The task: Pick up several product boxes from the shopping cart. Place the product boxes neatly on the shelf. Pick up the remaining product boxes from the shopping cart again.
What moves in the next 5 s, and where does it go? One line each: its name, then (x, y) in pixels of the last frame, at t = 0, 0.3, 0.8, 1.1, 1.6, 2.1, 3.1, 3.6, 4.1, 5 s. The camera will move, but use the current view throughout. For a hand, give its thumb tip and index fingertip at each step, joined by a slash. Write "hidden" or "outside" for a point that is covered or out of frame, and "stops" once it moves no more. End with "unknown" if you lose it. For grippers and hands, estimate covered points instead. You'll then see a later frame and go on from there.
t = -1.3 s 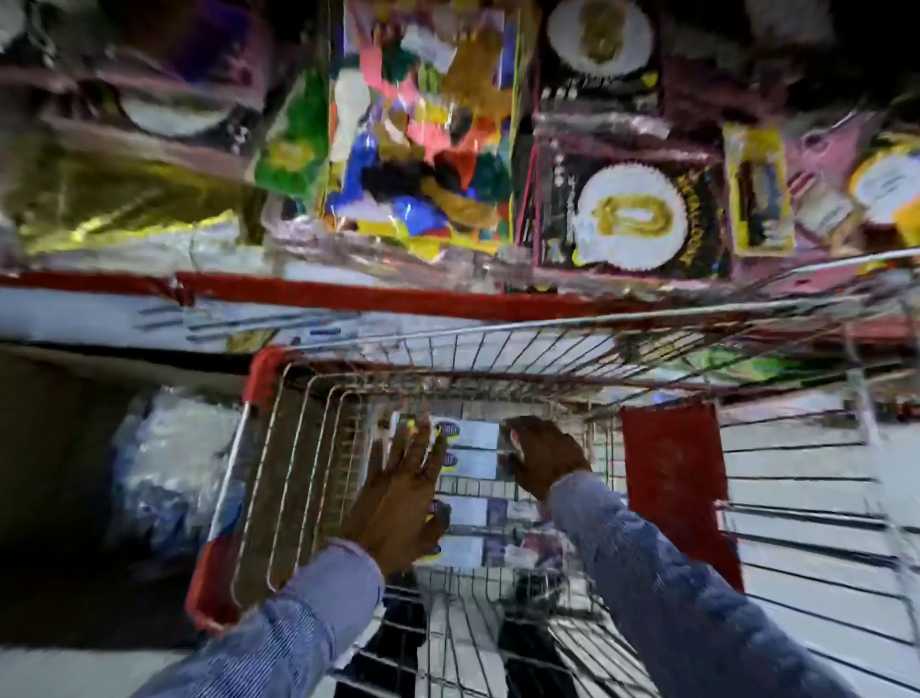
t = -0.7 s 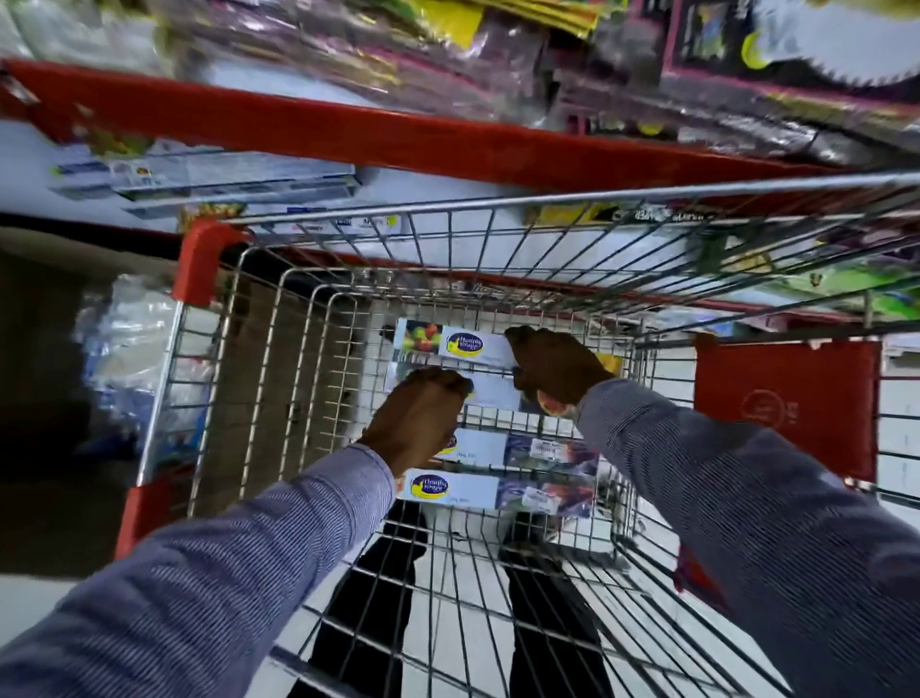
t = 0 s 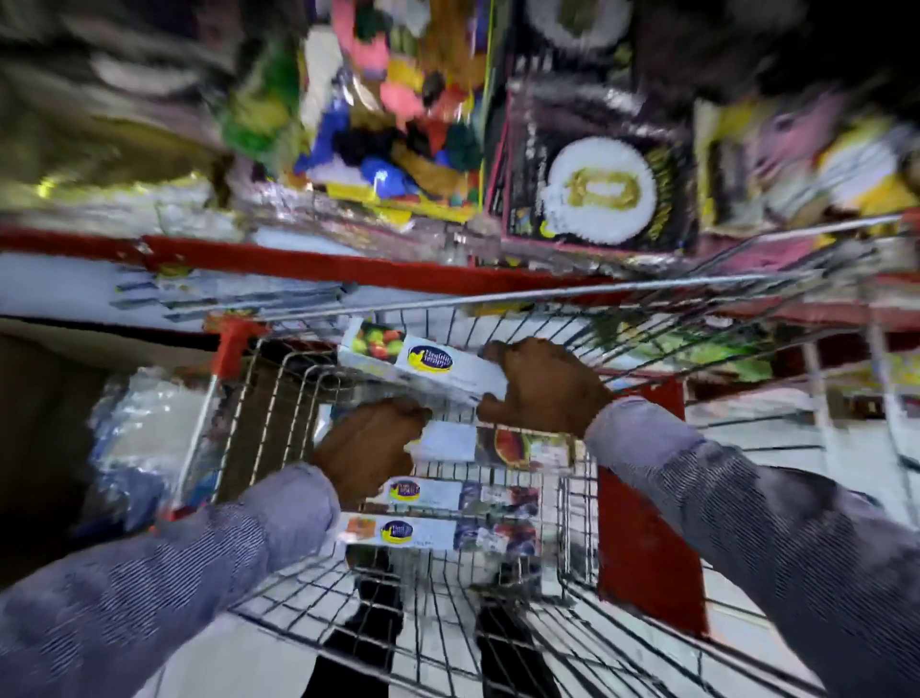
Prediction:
light blue wrap box with fruit pictures: (457, 374) (484, 202) hidden outside outside outside stops
light blue wrap box with fruit pictures: (446, 440) (495, 367) hidden hidden outside outside outside stops
light blue and purple wrap box: (453, 496) (453, 496) (453, 496) (453, 496) (453, 496) (453, 496) (453, 496) (453, 496) (453, 498) (449, 392)
light blue and purple wrap box: (438, 534) (438, 534) (438, 534) (438, 534) (438, 534) (438, 534) (438, 534) (438, 534) (438, 534) (425, 487)
left hand: (400, 445)/(414, 420) (396, 427)/(415, 305) unknown
right hand: (474, 397)/(480, 350) (558, 266)/(562, 193) unknown

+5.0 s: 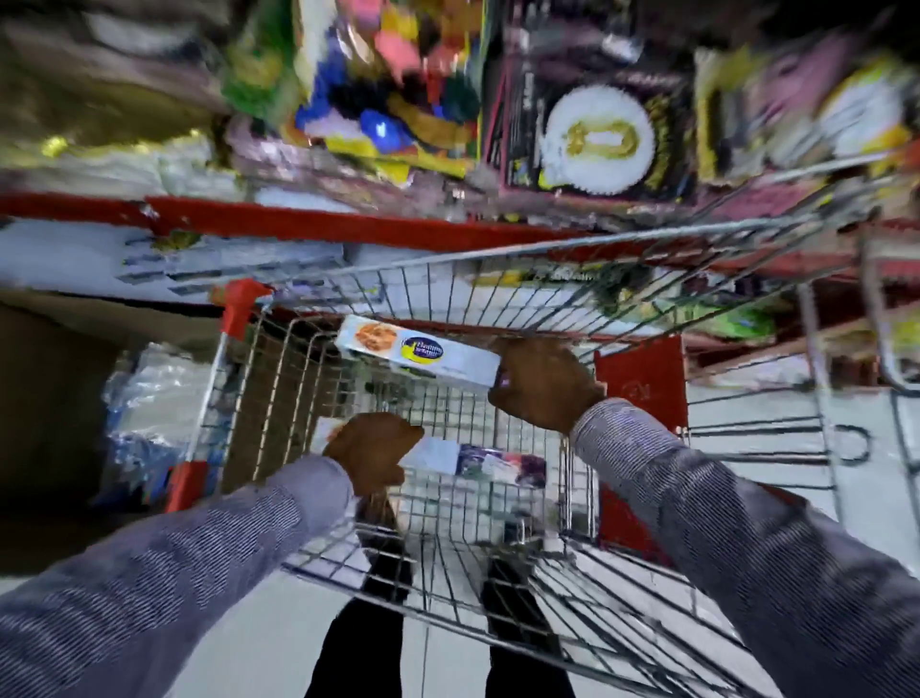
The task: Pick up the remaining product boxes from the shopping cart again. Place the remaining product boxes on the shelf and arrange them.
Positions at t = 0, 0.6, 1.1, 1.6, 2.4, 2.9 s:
light blue and purple wrap box: (450, 360) hidden hidden outside outside outside
light blue and purple wrap box: (428, 455) outside hidden hidden outside outside
left hand: (405, 474)/(421, 425) (337, 47)/outside unknown
right hand: (490, 393)/(488, 360) outside outside outside outside outside

